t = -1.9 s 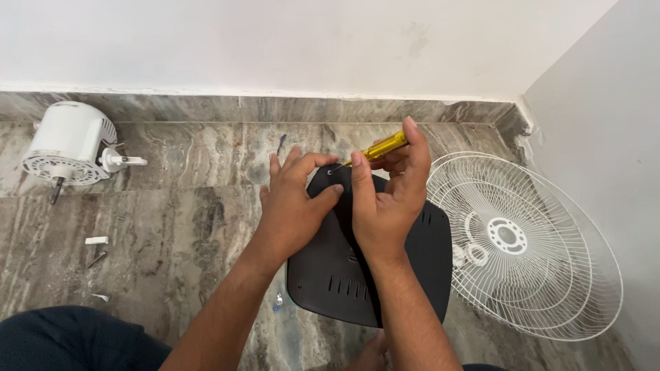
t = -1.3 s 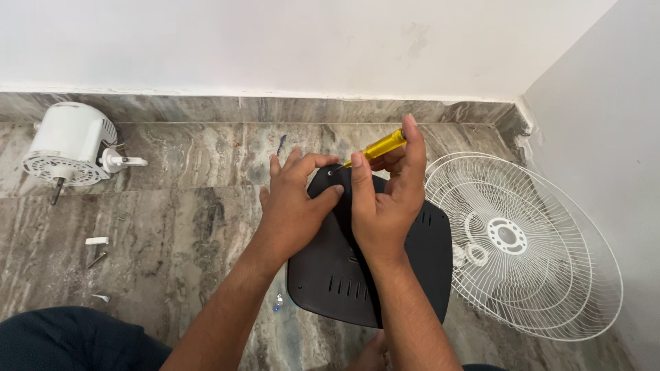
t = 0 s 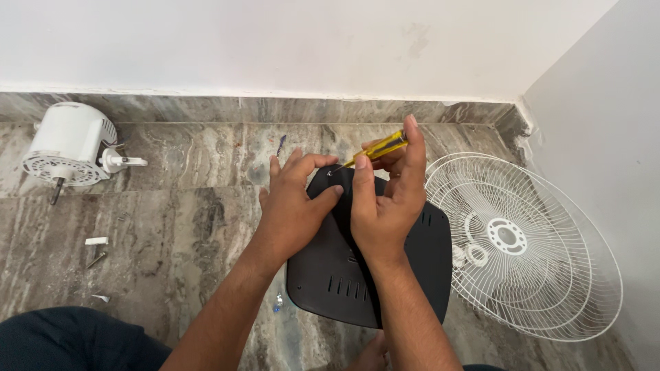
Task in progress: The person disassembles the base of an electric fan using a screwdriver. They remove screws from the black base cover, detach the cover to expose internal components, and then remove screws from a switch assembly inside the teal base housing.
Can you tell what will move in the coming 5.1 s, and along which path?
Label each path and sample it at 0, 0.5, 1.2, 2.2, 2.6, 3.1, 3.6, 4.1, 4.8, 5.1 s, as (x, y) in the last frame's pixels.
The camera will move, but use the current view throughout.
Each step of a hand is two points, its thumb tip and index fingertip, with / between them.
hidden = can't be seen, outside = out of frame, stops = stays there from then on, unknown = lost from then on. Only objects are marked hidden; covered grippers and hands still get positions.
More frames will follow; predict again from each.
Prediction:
left hand: (340, 193)/(335, 163) (340, 189)/(337, 162) (328, 179)/(329, 169) stops
right hand: (364, 160)/(411, 120) (367, 159)/(412, 126) (370, 157)/(411, 125) (362, 160)/(405, 127) (364, 162)/(408, 130) (373, 164)/(410, 130) stops

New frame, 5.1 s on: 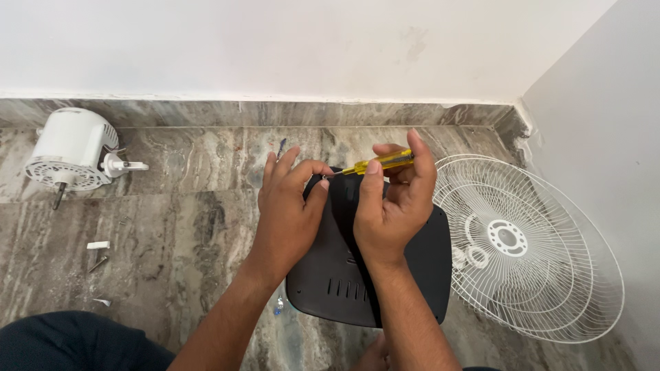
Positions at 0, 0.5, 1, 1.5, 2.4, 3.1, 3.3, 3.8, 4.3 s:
left hand: (325, 182)/(327, 175) (325, 182)/(326, 172) (322, 184)/(323, 172) (324, 183)/(320, 171) (319, 184)/(318, 173) (321, 185)/(317, 174) (323, 184)/(320, 168) (324, 182)/(319, 178) (316, 174)/(307, 179)
right hand: (375, 165)/(411, 134) (372, 167)/(402, 142) (376, 169)/(404, 148) (371, 170)/(403, 134) (364, 167)/(398, 142) (373, 171)/(404, 144) (374, 175)/(403, 145) (374, 171)/(406, 142) (391, 164)/(424, 136)

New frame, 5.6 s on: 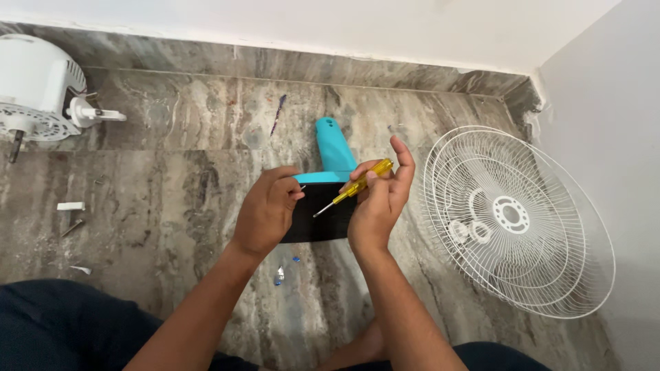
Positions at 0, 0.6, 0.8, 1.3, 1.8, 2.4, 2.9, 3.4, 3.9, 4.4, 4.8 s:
yellow screwdriver: (356, 187) (318, 186) (283, 198) (147, 186) (143, 182) (138, 176) (147, 176) (347, 162) (450, 170) (409, 202) (431, 171)
black base cover: (325, 212) (325, 212) (325, 212) (325, 212) (325, 212) (325, 212) (325, 212) (325, 212) (335, 210) (343, 196) (358, 179)
teal fan base housing: (335, 170) (335, 170) (335, 170) (335, 170) (335, 170) (335, 170) (335, 170) (335, 170) (348, 164) (340, 143) hidden
left hand: (303, 191)/(295, 185) (257, 161)/(255, 160) (187, 139)/(193, 140) (92, 202)/(89, 199) (87, 193)/(84, 183) (82, 193)/(66, 180) (98, 163)/(80, 148) (282, 173)/(273, 152) (345, 196)/(352, 165) (332, 179)/(319, 156) (317, 159)/(297, 126)
right hand: (372, 176)/(394, 142) (331, 174)/(350, 131) (280, 173)/(281, 140) (128, 196)/(134, 187) (123, 190)/(119, 176) (123, 180)/(123, 173) (139, 124)/(149, 136) (344, 154)/(368, 132) (452, 170)/(477, 148) (408, 191)/(406, 168) (423, 163)/(417, 153)

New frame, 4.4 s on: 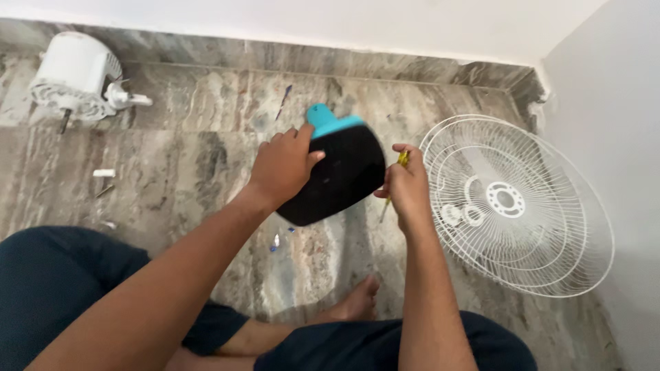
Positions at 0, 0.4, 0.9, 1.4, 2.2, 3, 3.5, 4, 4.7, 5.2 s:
yellow screwdriver: (395, 180) (411, 147) (409, 145) (406, 143) (406, 138) (400, 139) (385, 142) (393, 144) (232, 177) (164, 196)
black base cover: (332, 173) (342, 154) (347, 150) (338, 150) (340, 158) (335, 165) (328, 162) (327, 169) (339, 177) (339, 177)
teal fan base housing: (332, 125) hidden hidden hidden hidden hidden hidden (332, 114) (317, 128) (317, 128)
left hand: (321, 155)/(309, 135) (301, 132)/(286, 103) (310, 128)/(290, 91) (310, 131)/(286, 89) (350, 120)/(326, 74) (346, 125)/(319, 80) (333, 133)/(308, 92) (316, 145)/(306, 109) (220, 202)/(220, 198) (156, 224)/(152, 227)
right hand: (394, 169)/(394, 148) (403, 139)/(400, 131) (409, 132)/(404, 119) (386, 132)/(397, 109) (390, 130)/(398, 107) (380, 139)/(389, 112) (366, 142)/(376, 114) (385, 144)/(392, 137) (240, 164)/(249, 156) (175, 185)/(191, 170)

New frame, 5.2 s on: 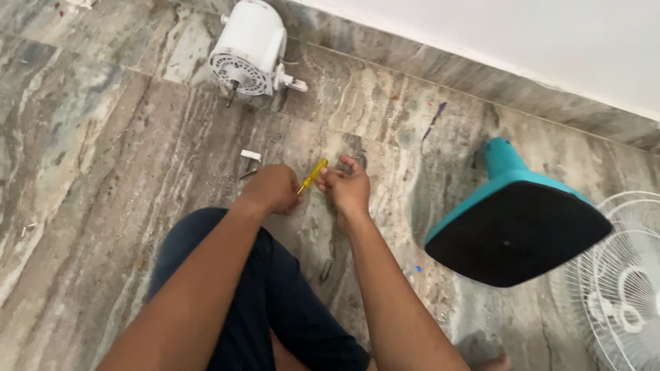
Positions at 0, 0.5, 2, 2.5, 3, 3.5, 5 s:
yellow screwdriver: (311, 177) (313, 173) (330, 170) stops
black base cover: (514, 234) (514, 234) (487, 221) (493, 223) (482, 230) (477, 234) (512, 260)
teal fan base housing: (510, 175) (510, 175) (516, 166) (521, 168) (505, 176) (498, 181) (504, 198)
left hand: (297, 202)/(291, 202) (306, 184)/(293, 167) (440, 225)/(433, 195) (466, 211)/(478, 162) (470, 208)/(480, 174) (469, 211)/(478, 180) (510, 249)/(517, 235)
right hand: (324, 170)/(338, 158) (325, 184)/(329, 169) (532, 239)/(560, 244) (532, 223)/(574, 202) (515, 225)/(567, 213) (501, 229)/(562, 221) (550, 272)/(599, 275)

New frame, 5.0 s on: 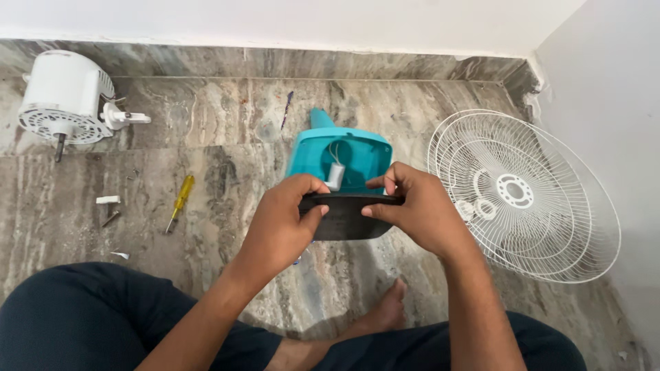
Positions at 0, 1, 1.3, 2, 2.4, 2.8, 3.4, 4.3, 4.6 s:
black base cover: (349, 214) (415, 181) (452, 165) (501, 181) (486, 173) (474, 169) stops
teal fan base housing: (338, 163) (338, 163) (338, 163) (338, 163) (338, 163) (338, 163) (338, 163) (316, 151) (307, 154)
left hand: (323, 207)/(322, 193) (353, 175)/(369, 180) (419, 183)/(414, 156) (483, 215)/(485, 194) (440, 196)/(455, 178) (342, 185)/(347, 162) (266, 223)/(267, 210) (271, 213)/(270, 183) (274, 210)/(254, 176)
right hand: (366, 212)/(394, 198) (516, 168)/(498, 174) (529, 189)/(527, 169) (537, 202)/(546, 200) (530, 203)/(559, 192) (413, 166)/(420, 146) (371, 185)/(382, 167) (373, 173)/(378, 160) (369, 172)/(370, 155)

